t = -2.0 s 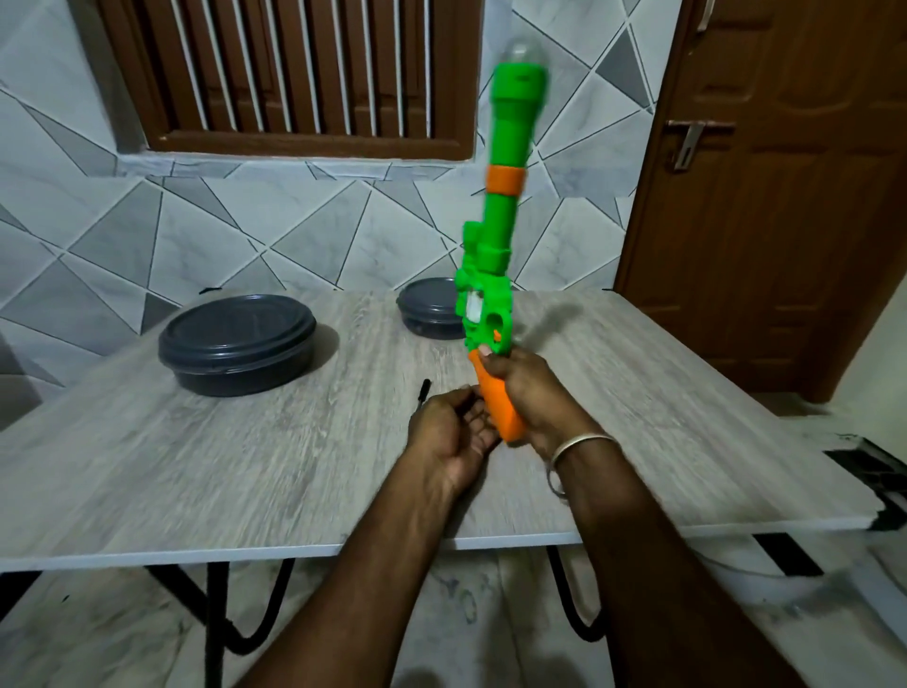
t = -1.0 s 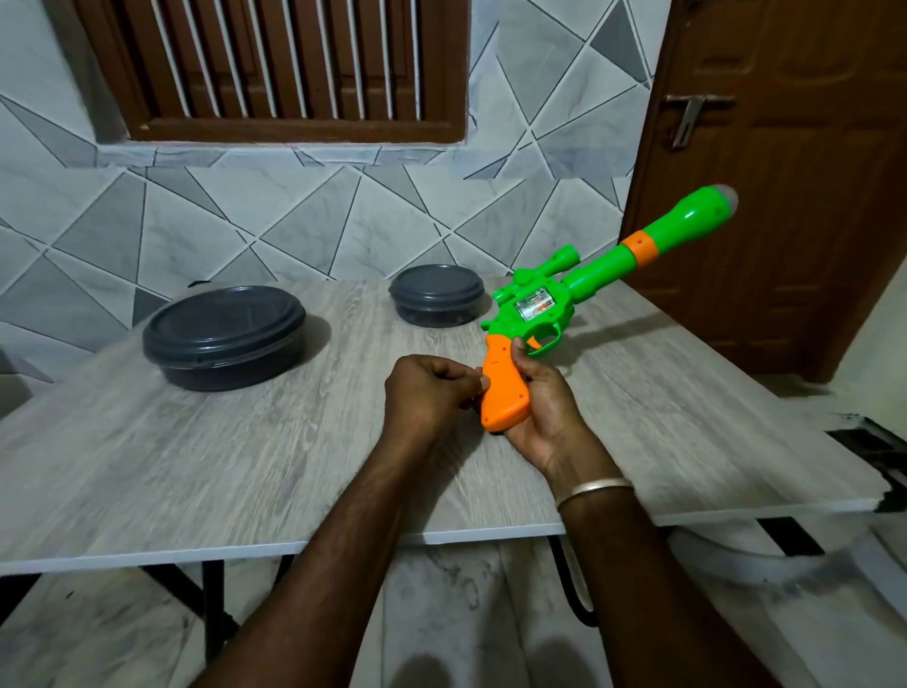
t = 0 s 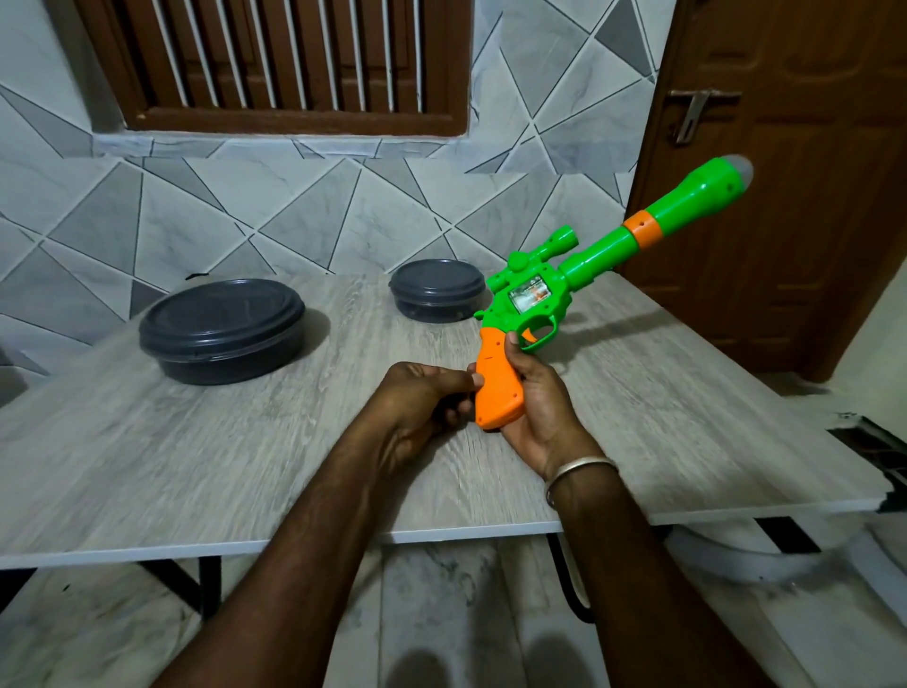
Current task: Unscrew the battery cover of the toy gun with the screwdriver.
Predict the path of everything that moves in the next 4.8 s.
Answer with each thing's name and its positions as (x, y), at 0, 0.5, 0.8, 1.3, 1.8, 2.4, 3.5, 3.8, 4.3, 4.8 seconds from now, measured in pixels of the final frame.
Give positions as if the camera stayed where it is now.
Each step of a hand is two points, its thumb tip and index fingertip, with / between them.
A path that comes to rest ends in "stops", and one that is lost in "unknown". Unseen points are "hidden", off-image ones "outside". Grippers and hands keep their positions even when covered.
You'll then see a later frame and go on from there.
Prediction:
green and orange toy gun: (553, 284) (560, 290) (569, 294) (566, 289) (568, 288) (568, 289) (577, 310) (573, 297) (570, 293) (566, 290)
left hand: (480, 385)/(475, 393) (482, 378)/(476, 390) (483, 376)/(477, 389) (480, 377)/(476, 387) (481, 380)/(476, 385) (481, 379)/(477, 383) (460, 366)/(465, 367) (483, 380)/(479, 376) (480, 385)/(473, 382) (478, 380)/(471, 378)
right hand: (505, 333)/(477, 346) (511, 335)/(481, 344) (517, 337)/(486, 340) (515, 337)/(488, 338) (517, 336)/(486, 337) (516, 336)/(484, 336) (533, 337)/(498, 341) (522, 338)/(488, 345) (519, 338)/(481, 351) (511, 334)/(474, 344)

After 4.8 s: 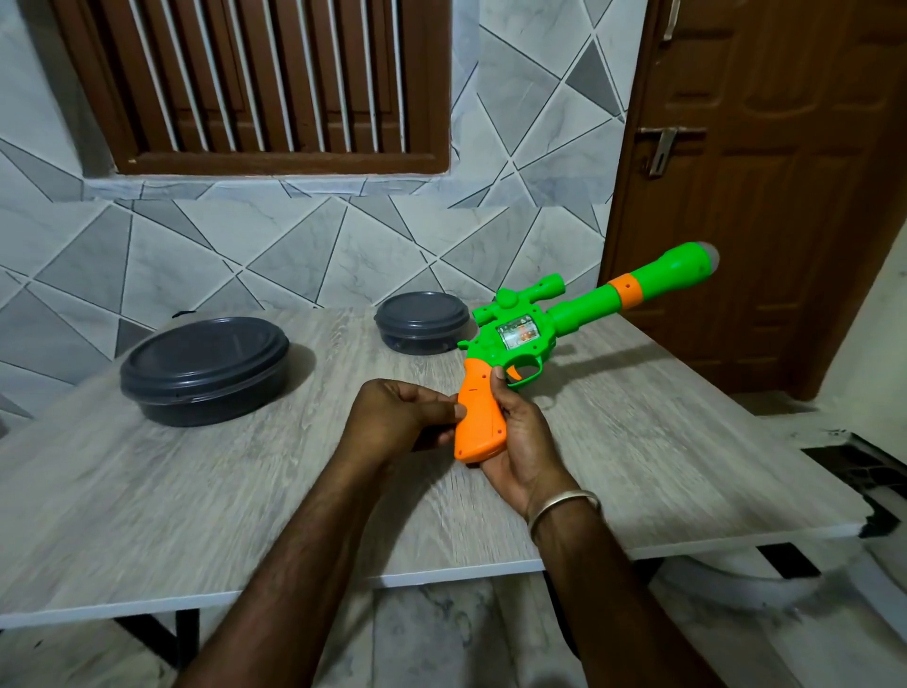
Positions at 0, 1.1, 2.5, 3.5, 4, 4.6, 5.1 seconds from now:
green and orange toy gun: (543, 323) (540, 325) (541, 330) (544, 331) (545, 333) (547, 339) (532, 345)
left hand: (459, 415)/(453, 412) (457, 416)/(456, 423) (460, 417)/(456, 420) (455, 413)/(447, 404) (459, 416)/(454, 407) (452, 415)/(460, 402) (459, 410)/(469, 402)

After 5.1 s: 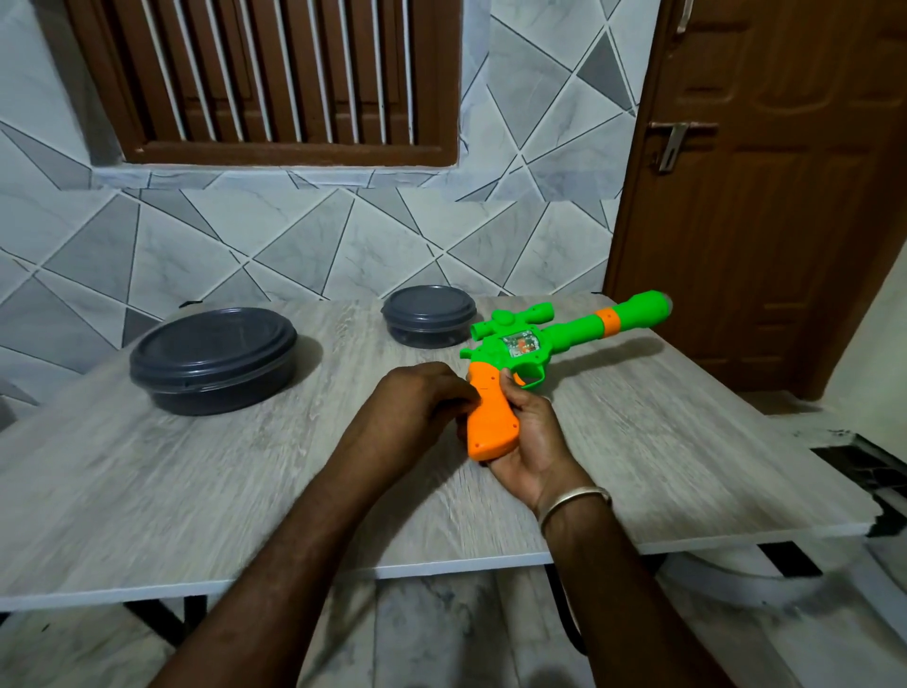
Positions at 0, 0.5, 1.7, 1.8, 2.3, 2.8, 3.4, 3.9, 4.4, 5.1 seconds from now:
green and orange toy gun: (541, 339) (466, 285) (466, 281) (491, 286) (547, 311) (548, 308) (541, 302) (539, 300) (539, 302) (545, 307)
left hand: (468, 403)/(478, 396) (441, 387)/(470, 387) (468, 411)/(475, 405) (471, 413)/(474, 411) (474, 412)/(470, 407) (478, 408)/(473, 410) (480, 414)/(473, 414) (475, 416)/(471, 415) (476, 418)/(473, 415) (468, 412)/(467, 408)
right hand: (498, 372)/(471, 373) (455, 353)/(453, 350) (460, 356)/(453, 359) (468, 357)/(460, 355) (505, 360)/(472, 368) (501, 360)/(470, 365) (498, 359)/(472, 360) (497, 359)/(473, 360) (498, 360)/(470, 364) (497, 360)/(466, 368)

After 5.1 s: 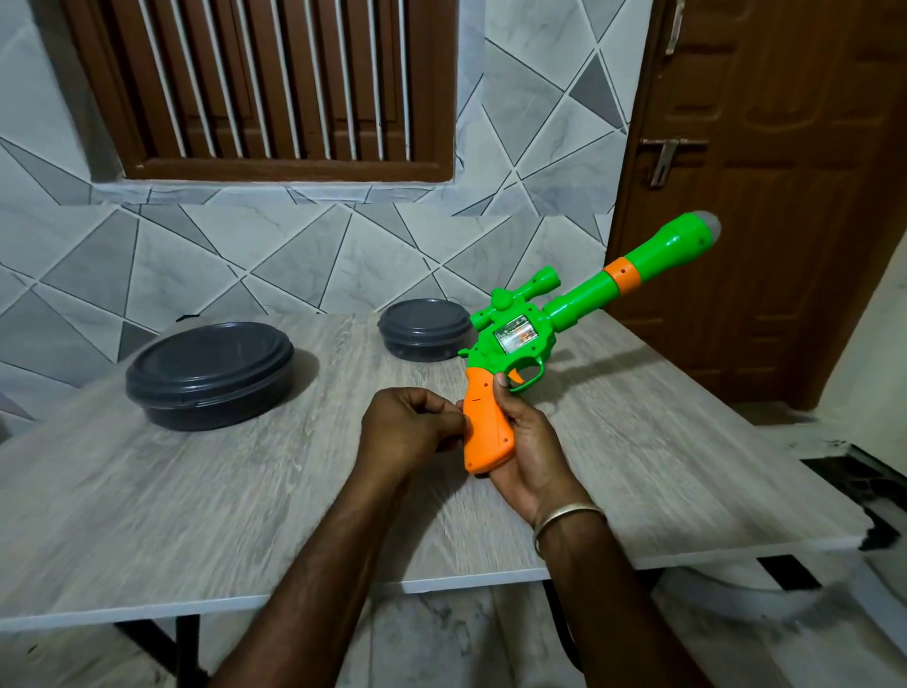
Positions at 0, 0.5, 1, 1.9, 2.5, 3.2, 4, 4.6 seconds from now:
green and orange toy gun: (539, 322) (540, 324) (558, 339) (570, 352) (574, 348) (560, 356) stops
orange battery cover: (490, 431) (492, 432) (497, 427) (505, 425) (518, 394) (507, 414) (511, 421) (516, 423)
left hand: (463, 426)/(462, 422) (465, 426)/(454, 422) (468, 419)/(461, 420) (394, 398)/(391, 394) (324, 410)/(333, 394) (401, 409)/(412, 393) (410, 401)/(414, 406) (440, 392)/(438, 397)
right hand: (491, 375)/(461, 383) (493, 378)/(464, 382) (508, 375)/(472, 386) (520, 379)/(490, 377) (527, 354)/(494, 357) (510, 367)/(479, 376) (513, 377)/(485, 385) (519, 378)/(491, 387)

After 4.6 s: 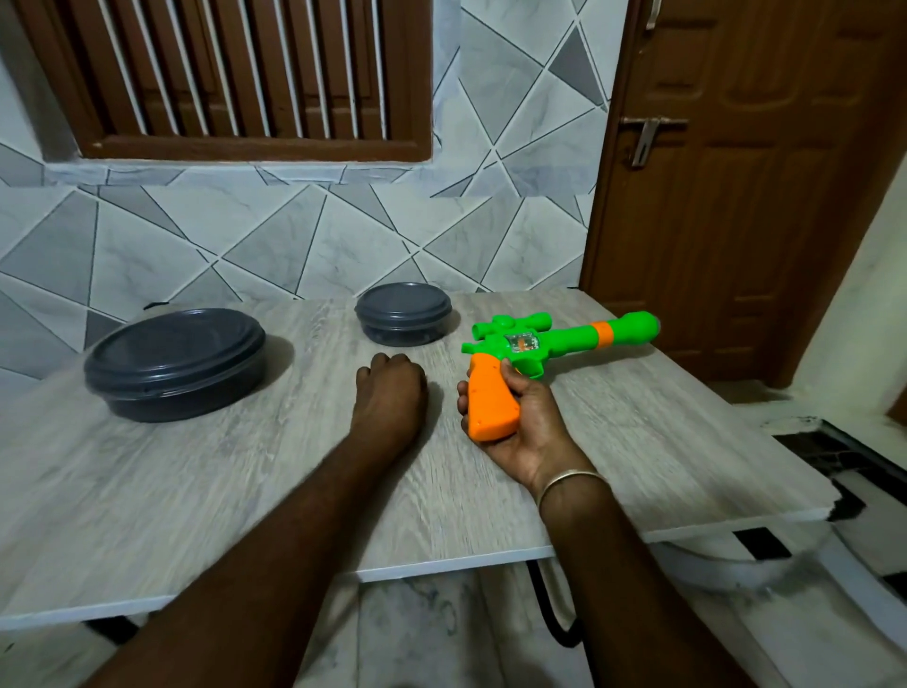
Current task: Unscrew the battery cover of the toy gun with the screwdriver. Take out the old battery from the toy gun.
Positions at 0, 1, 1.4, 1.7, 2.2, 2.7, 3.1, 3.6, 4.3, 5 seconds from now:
green and orange toy gun: (540, 343) (569, 337) (573, 344) (569, 345) (569, 346) (562, 339) (561, 340) (553, 334) stops
small black screwdriver: (379, 409) (379, 409) hidden hidden hidden (382, 396) (405, 350) (483, 360) (473, 356) (466, 360)
orange battery cover: (493, 406) (493, 400) (423, 359) (453, 371) (449, 382) stops
left hand: (417, 377)/(416, 382) (496, 392)/(475, 411) (404, 361)/(412, 364) (437, 371)/(440, 373) (424, 365)/(429, 360) (387, 392)/(371, 401) (404, 360)/(398, 356) (487, 371)/(485, 359) (477, 365)/(475, 361) (470, 355)/(471, 362)
right hand: (496, 361)/(469, 371) (520, 364)/(489, 366) (525, 366)/(494, 373) (524, 364)/(495, 370) (519, 363)/(485, 371) (512, 369)/(480, 376) (512, 369)/(483, 374) (512, 368)/(483, 370) (506, 369)/(477, 381) (503, 369)/(479, 380)

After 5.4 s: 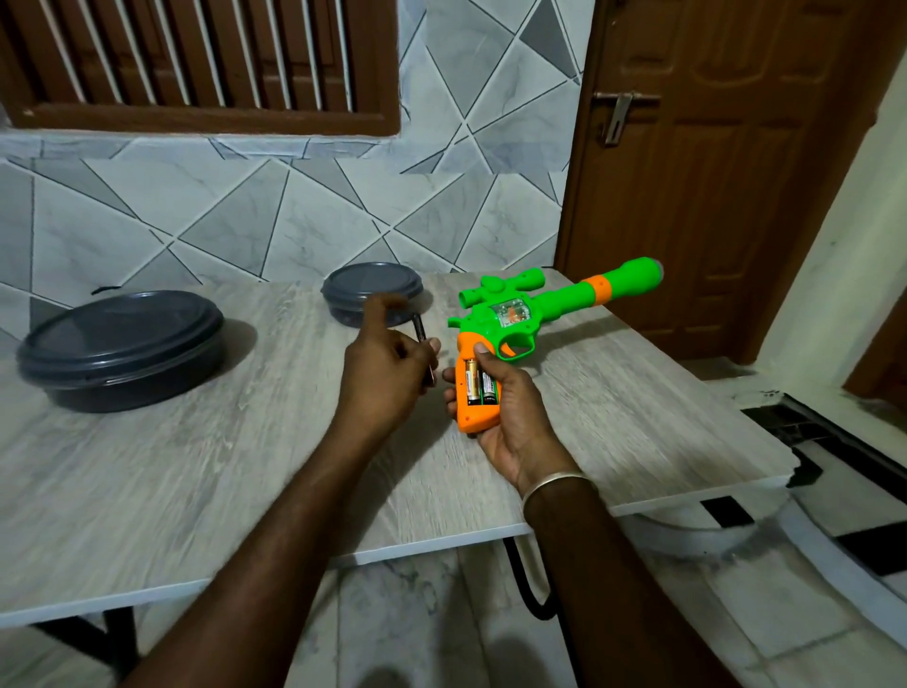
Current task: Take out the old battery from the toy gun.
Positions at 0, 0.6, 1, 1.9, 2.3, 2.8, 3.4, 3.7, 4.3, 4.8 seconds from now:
green and orange toy gun: (530, 309) (541, 302) (550, 307) (547, 309) (549, 312) (547, 312) (538, 309) (536, 306) (529, 300) (525, 301)
small black screwdriver: (424, 343) (444, 344) hidden hidden hidden (434, 312) (451, 333) (448, 330) (445, 325) (437, 336)
AA battery: (472, 382) (477, 375) (416, 365) hidden hidden (423, 373) stops
left hand: (429, 338)/(408, 304) (488, 373)/(469, 370) (420, 354)/(415, 370) (425, 368)/(402, 375) (429, 359)/(408, 366) (441, 324)/(426, 283) (466, 347)/(467, 328) (458, 338)/(459, 320) (451, 331)/(453, 329) (435, 322)/(445, 336)
right hand: (472, 349)/(451, 358) (487, 341)/(465, 347) (499, 344)/(467, 352) (500, 341)/(465, 351) (499, 342)/(465, 351) (496, 345)/(461, 350) (491, 344)/(462, 345) (489, 343)/(460, 347) (484, 343)/(449, 361) (465, 348)/(446, 357)

